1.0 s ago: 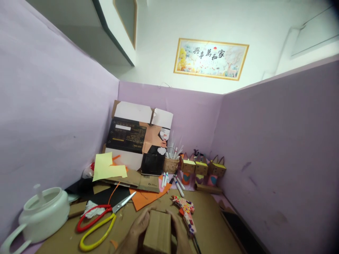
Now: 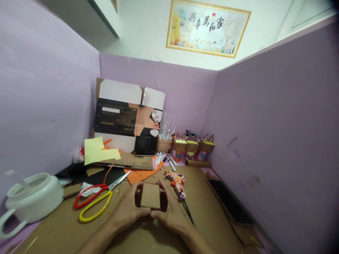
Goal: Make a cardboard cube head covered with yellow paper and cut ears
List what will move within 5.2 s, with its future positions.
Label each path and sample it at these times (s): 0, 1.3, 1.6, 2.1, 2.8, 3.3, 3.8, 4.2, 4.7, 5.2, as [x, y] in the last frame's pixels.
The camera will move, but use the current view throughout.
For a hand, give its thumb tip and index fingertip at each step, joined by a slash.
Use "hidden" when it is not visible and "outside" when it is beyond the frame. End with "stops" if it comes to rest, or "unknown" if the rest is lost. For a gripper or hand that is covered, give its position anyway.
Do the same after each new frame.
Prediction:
small brown cardboard box: [150, 196] [150, 182] [155, 192] [153, 202] [152, 188] [151, 187] [150, 188] [150, 186] [154, 186] [150, 191]
left hand: [151, 207]/[148, 184] [142, 177]/[150, 177] [148, 183]/[156, 186] [148, 188]/[154, 183] [145, 191]/[143, 175] [148, 197]/[145, 173] [148, 198]/[148, 173] [149, 197]/[149, 174] [147, 203]/[146, 181] [133, 184]/[133, 173]
right hand: [151, 214]/[158, 180] [159, 191]/[161, 165] [161, 191]/[159, 174] [149, 204]/[156, 179] [155, 200]/[158, 175] [157, 198]/[159, 172] [160, 203]/[158, 173] [159, 199]/[159, 172] [151, 201]/[161, 172] [177, 170]/[175, 167]

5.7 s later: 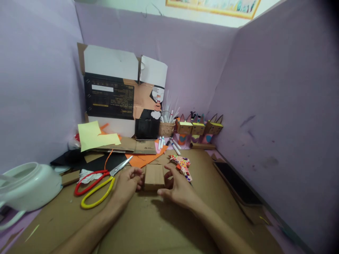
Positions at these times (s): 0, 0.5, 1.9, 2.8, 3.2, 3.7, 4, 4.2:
left hand: [142, 177]/[143, 173] [136, 174]/[139, 166] [150, 191]/[149, 163] [145, 188]/[153, 167] [146, 170]/[146, 172] [128, 159]/[126, 169] [118, 151]/[112, 168] [144, 166]/[146, 163]
right hand: [160, 188]/[164, 165] [161, 179]/[166, 160] [158, 190]/[162, 162] [154, 190]/[164, 161] [153, 197]/[160, 165] [152, 202]/[157, 168] [153, 199]/[160, 165] [154, 197]/[161, 160]

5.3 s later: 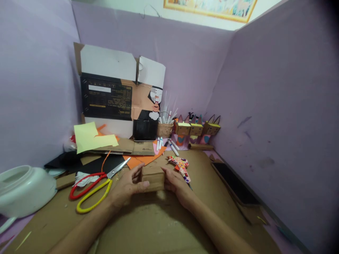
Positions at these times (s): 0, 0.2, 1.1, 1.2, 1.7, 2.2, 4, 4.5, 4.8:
notched yellow paper sheet: [92, 138] [92, 138] [92, 138] [92, 138] [92, 138] [92, 138] [96, 138] [96, 139] [156, 165]
left hand: [150, 182]/[145, 164] [147, 176]/[144, 165] [142, 188]/[145, 166] [139, 189]/[143, 166] [137, 186]/[141, 165] [133, 181]/[136, 165] [90, 144]/[82, 138] [101, 144]/[97, 146] [156, 183]/[156, 188]
right hand: [165, 171]/[157, 168] [169, 167]/[156, 168] [156, 190]/[157, 165] [155, 191]/[158, 168] [159, 190]/[160, 166] [167, 183]/[166, 162] unknown

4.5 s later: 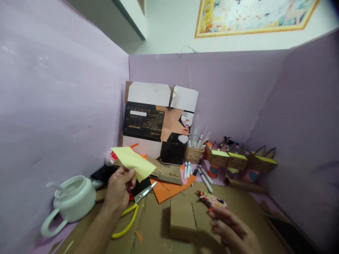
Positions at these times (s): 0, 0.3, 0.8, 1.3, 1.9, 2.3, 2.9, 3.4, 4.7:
notched yellow paper sheet: [133, 163] [193, 212] [203, 226] [201, 206] [198, 213] [197, 212] [196, 214] [195, 213] [199, 210]
left hand: [138, 169]/[134, 169] [193, 238]/[192, 242] [145, 222]/[146, 215] [162, 199]/[163, 195] [171, 199]/[169, 194] unknown
right hand: [216, 221]/[211, 212] outside/[195, 214] [214, 220]/[213, 207] [214, 203]/[210, 189] [209, 208]/[207, 194] [208, 208]/[206, 196] [206, 209]/[204, 194] [217, 197]/[213, 207] [196, 228]/[196, 202]

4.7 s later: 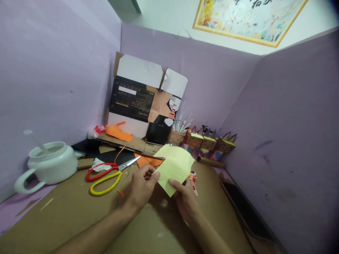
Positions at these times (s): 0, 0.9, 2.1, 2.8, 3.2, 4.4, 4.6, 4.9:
small brown cardboard box: hidden [174, 181] [166, 181] [168, 182] stops
notched yellow paper sheet: [174, 167] [162, 174] [157, 169] [156, 172] [158, 175] [158, 171] stops
left hand: [158, 171]/[156, 176] [161, 178]/[164, 169] [158, 174]/[161, 171] [159, 177]/[161, 167] [160, 179]/[164, 173] [160, 178]/[154, 171] stops
right hand: [170, 181]/[172, 166] [163, 190]/[176, 162] [159, 201]/[173, 164] [161, 204]/[170, 166] [159, 205]/[169, 168] [160, 197]/[169, 168] stops

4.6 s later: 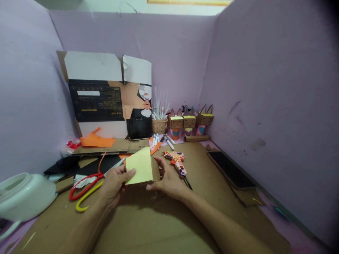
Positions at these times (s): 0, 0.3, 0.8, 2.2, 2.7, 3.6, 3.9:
small brown cardboard box: [154, 174] [155, 174] [155, 174] hidden hidden [155, 172] [158, 167]
notched yellow paper sheet: [139, 167] [140, 166] [142, 168] [148, 170] [148, 170] [154, 157] [141, 157]
right hand: [146, 190]/[151, 159] [146, 191]/[151, 160] [146, 194]/[152, 160] [150, 179]/[157, 166] [149, 180]/[157, 165] [160, 162]/[157, 157] [162, 159]/[159, 158]

